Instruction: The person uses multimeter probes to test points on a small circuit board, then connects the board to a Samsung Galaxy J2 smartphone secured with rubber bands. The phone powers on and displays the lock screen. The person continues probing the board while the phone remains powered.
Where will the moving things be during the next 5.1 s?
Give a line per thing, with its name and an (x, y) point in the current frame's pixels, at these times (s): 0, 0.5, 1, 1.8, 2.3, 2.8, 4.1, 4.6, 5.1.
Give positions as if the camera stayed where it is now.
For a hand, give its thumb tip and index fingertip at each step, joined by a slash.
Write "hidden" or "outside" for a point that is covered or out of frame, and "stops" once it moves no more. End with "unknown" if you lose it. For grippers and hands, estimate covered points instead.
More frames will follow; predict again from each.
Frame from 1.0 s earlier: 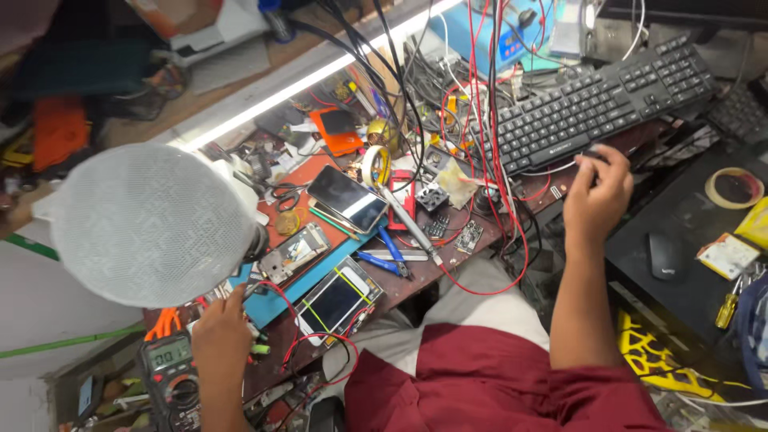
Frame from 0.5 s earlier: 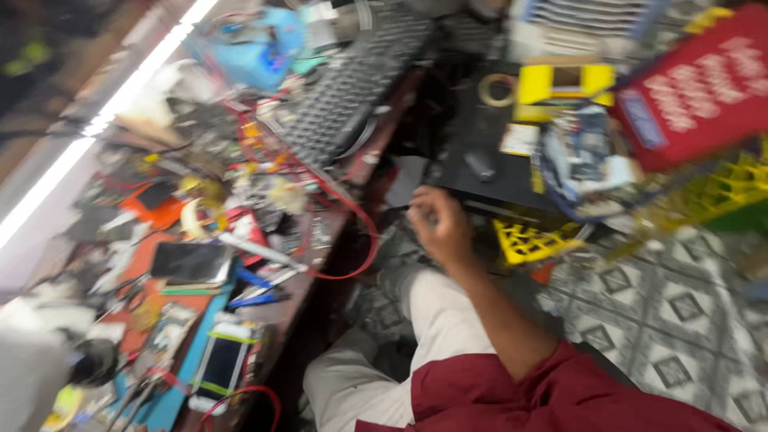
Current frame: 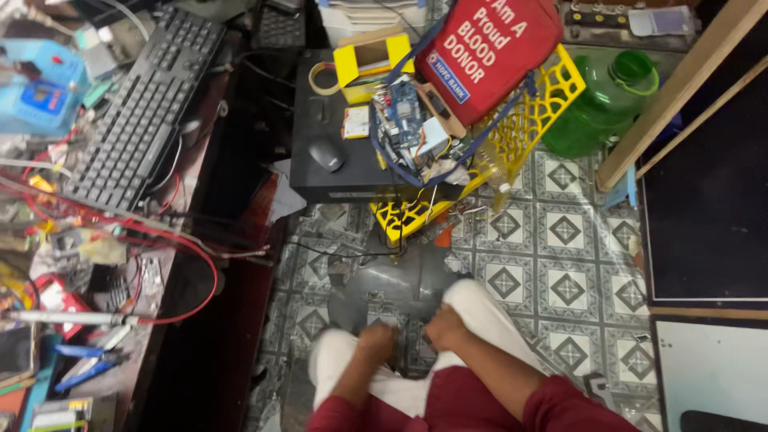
left hand: (411, 349)/(407, 331) (486, 289)/(476, 284) (688, 80)/(666, 86) outside outside outside outside outside outside
right hand: (417, 344)/(413, 331) (451, 248)/(445, 237) (728, 150)/(705, 131) outside outside outside outside outside outside

